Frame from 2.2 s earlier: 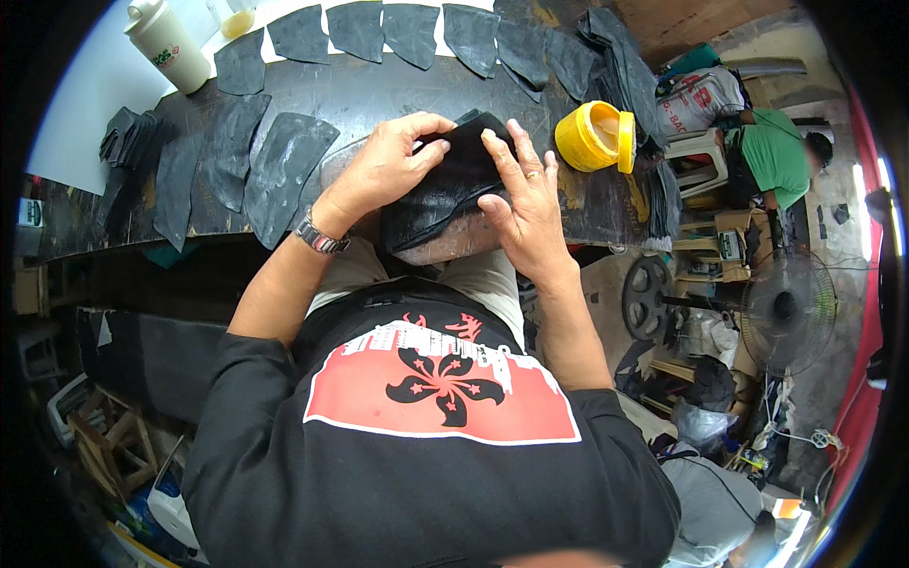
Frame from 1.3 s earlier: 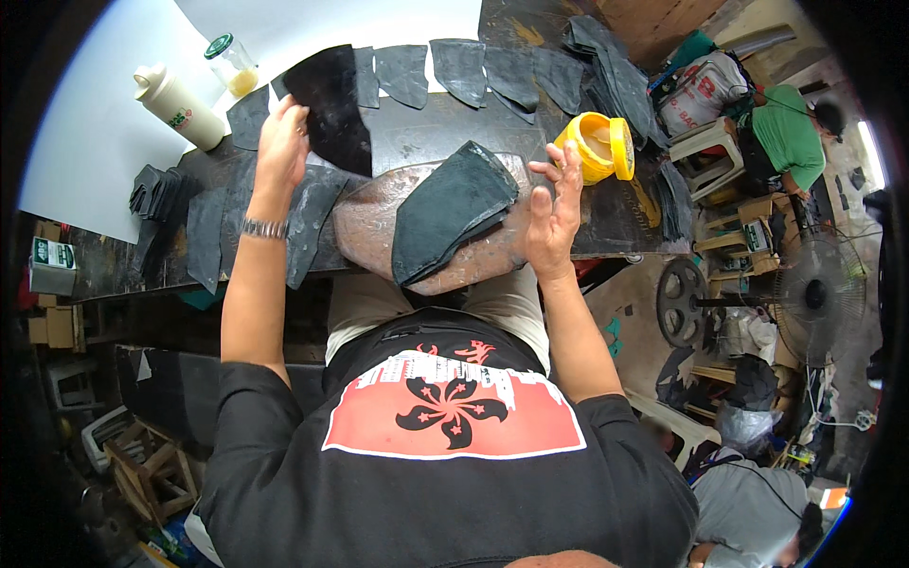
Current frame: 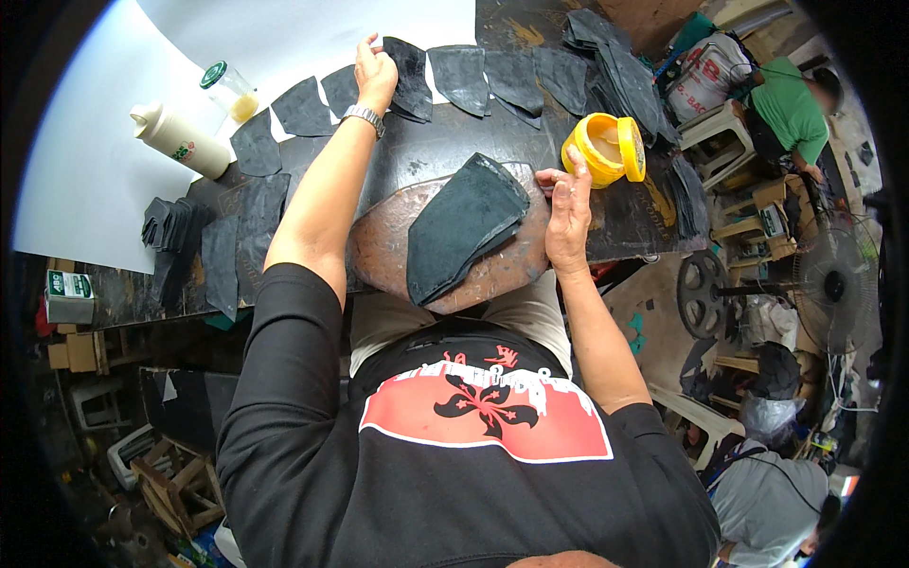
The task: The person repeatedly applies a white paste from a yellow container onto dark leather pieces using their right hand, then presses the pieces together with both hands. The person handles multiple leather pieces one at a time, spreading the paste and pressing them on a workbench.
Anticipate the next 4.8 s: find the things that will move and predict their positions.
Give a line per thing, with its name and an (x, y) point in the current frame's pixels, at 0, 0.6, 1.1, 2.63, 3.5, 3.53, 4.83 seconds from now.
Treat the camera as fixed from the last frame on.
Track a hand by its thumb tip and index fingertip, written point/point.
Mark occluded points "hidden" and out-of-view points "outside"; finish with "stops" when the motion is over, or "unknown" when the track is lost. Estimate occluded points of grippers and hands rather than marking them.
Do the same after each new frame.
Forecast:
dark leather piece: (408, 78) (404, 88) (400, 102) stops
dark leather piece: (463, 224) (463, 224) (463, 224) (477, 207) (470, 220) stops
stack of dark leather pieces: (464, 229) (464, 229) (464, 229) (479, 211) (470, 227) stops
left hand: (377, 54)/(375, 35) (436, 59)/(430, 41) (435, 290)/(416, 237) (479, 248)/(458, 170) (453, 211)/(469, 188) (452, 211)/(469, 187) (448, 200)/(465, 171)
right hand: (564, 181)/(569, 148) (552, 178)/(572, 147) (543, 179)/(549, 156) (519, 201)/(538, 150) (482, 245)/(515, 195) (480, 251)/(511, 200) (429, 314)/(422, 262)

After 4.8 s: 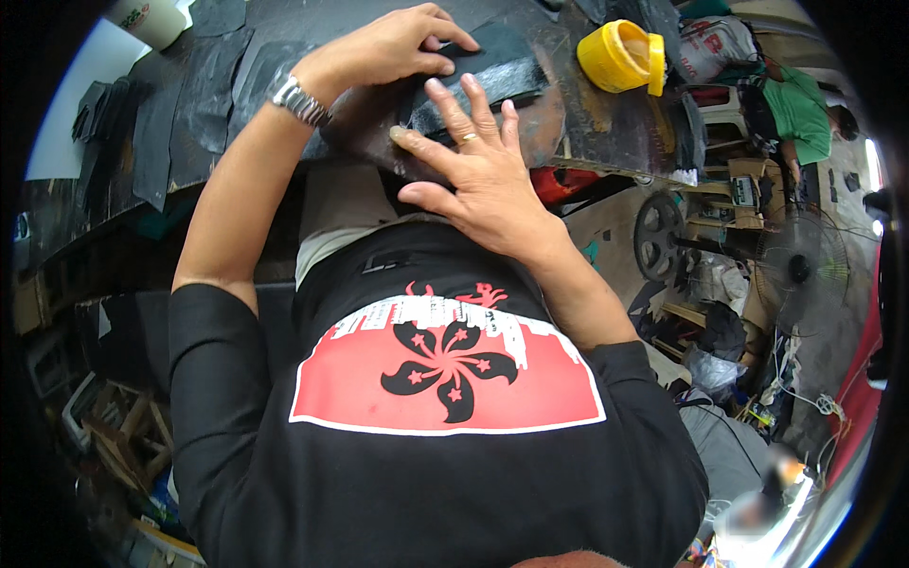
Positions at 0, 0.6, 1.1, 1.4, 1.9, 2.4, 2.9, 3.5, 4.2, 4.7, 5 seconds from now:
left hand: (443, 68)/(469, 42) (428, 64)/(450, 39) (428, 77)/(445, 55) (425, 96)/(430, 77) (423, 98)/(431, 78) (426, 98)/(430, 80) (425, 99)/(433, 80) (426, 99)/(432, 79) (419, 115)/(416, 93) stops
right hand: (409, 191)/(408, 127) (607, 63)/(631, 45) (604, 55)/(631, 77) (621, 56)/(638, 57) (501, 89)/(527, 51) (478, 106)/(518, 50) (505, 69)/(520, 46) (475, 90)/(471, 55) (501, 72)/(457, 72) (440, 113)/(447, 54) (548, 53)/(531, 44)

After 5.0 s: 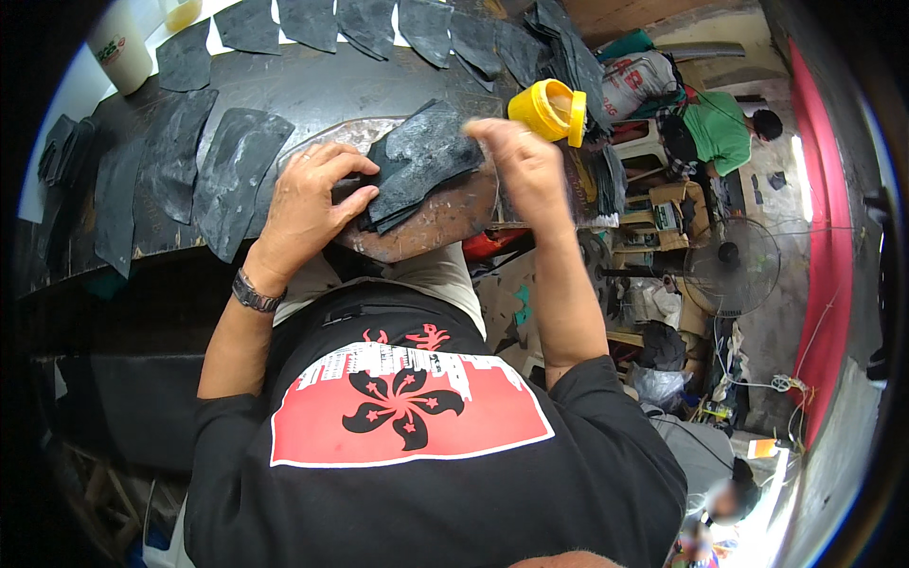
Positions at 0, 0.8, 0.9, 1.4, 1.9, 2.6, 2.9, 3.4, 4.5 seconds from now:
dark leather piece: (422, 159) (422, 159) (422, 159) (422, 159) (422, 159) (403, 176) (410, 164) (410, 164) (414, 152)
stack of dark leather pieces: (423, 166) (423, 166) (423, 166) (423, 166) (423, 166) (403, 180) (407, 169) stops
left hand: (368, 192)/(368, 171) (375, 189)/(371, 171) (375, 190)/(370, 172) (374, 189)/(369, 172) (360, 181)/(367, 137) (356, 149)/(381, 143) (361, 148)/(380, 142) (374, 146)/(380, 141) (380, 117)/(391, 104)
right hand: (487, 133)/(471, 121) (529, 129)/(547, 135) (496, 136)/(502, 139) (394, 204)/(409, 142) (391, 212)/(372, 159) (412, 238)/(390, 205) (400, 239)/(386, 197) (402, 245)/(400, 192) (507, 186)/(541, 120)

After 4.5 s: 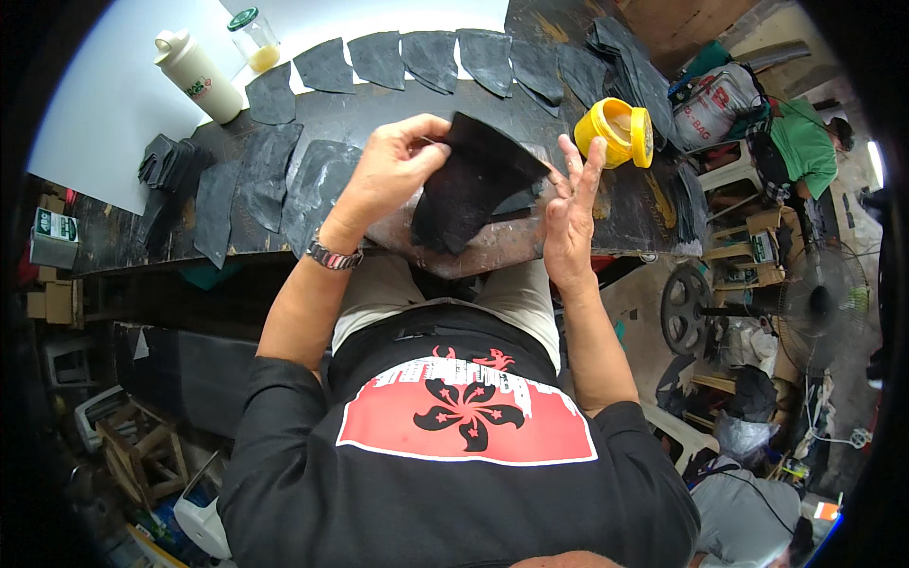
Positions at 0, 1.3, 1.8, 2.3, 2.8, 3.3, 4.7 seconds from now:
dark leather piece: (473, 177) (378, 69) stops
dark leather piece: (514, 203) (514, 203) (514, 203) (500, 179) (509, 170) (485, 186) (456, 186)
stack of dark leather pieces: (504, 212) (504, 212) (504, 212) (490, 177) (506, 171) (482, 188) (454, 192)
left hand: (441, 146)/(451, 134) (431, 107)/(427, 65) (457, 244)/(449, 169) (497, 226)/(496, 138) (512, 204)/(501, 118) (489, 192)/(491, 156) (451, 186)/(469, 152)
right hand: (553, 205)/(592, 138) (532, 176)/(552, 144) (582, 135)/(610, 157) (585, 175)/(596, 174) (533, 186)/(557, 141) (498, 210)/(533, 167) (438, 288)/(431, 229)

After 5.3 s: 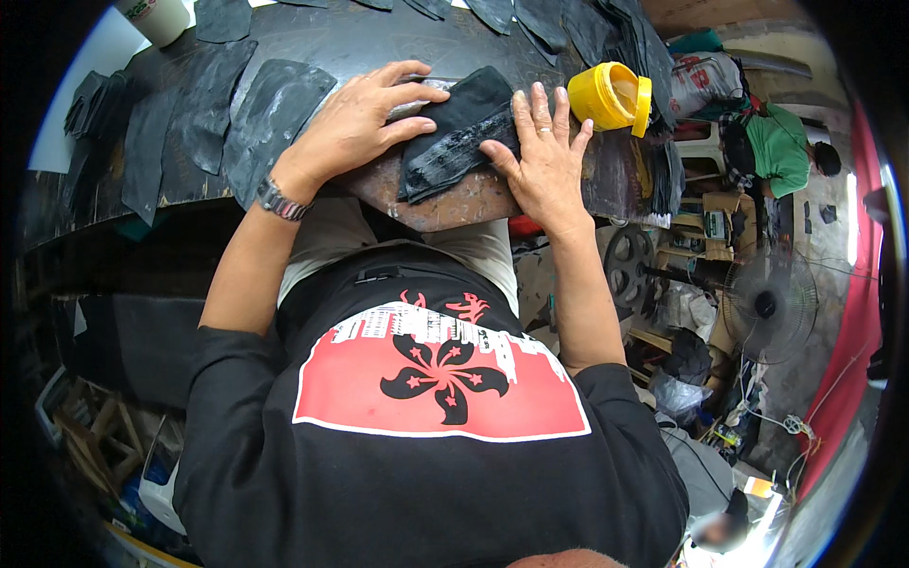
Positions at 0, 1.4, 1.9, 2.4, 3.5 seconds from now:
left hand: (424, 123)/(443, 93) (416, 126)/(420, 102) (413, 128)/(420, 102) (411, 128)/(418, 98) (417, 128)/(419, 94)

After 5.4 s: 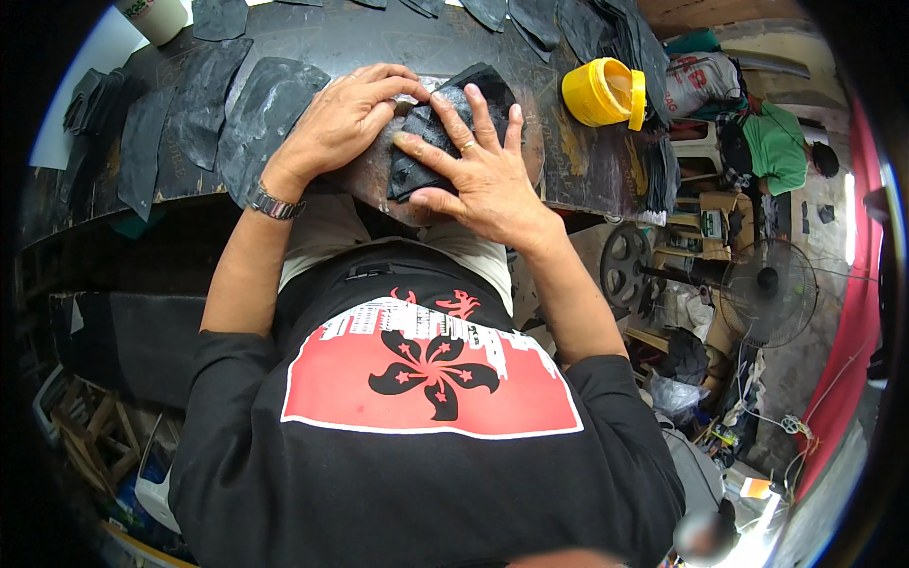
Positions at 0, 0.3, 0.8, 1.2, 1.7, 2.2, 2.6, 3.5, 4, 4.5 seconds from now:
dark leather piece: (443, 131) (443, 131) (443, 131) (443, 131) (447, 127) (449, 127) (469, 140) outside outside outside
left hand: (383, 101)/(415, 88) (391, 96)/(416, 90) (398, 99)/(417, 90) (416, 104)/(416, 92) (444, 98)/(439, 75) (436, 92)/(439, 77) (445, 92)/(460, 78) outside outside (420, 40)/outside
right hand: (411, 199)/(400, 141) (407, 226)/(395, 167) (422, 198)/(419, 139) (467, 179)/(470, 150) (454, 159)/(471, 109) (481, 152)/(493, 104) (548, 135)/(563, 82) (468, 157)/(521, 101) (470, 153)/(514, 102) (485, 139)/(509, 100)

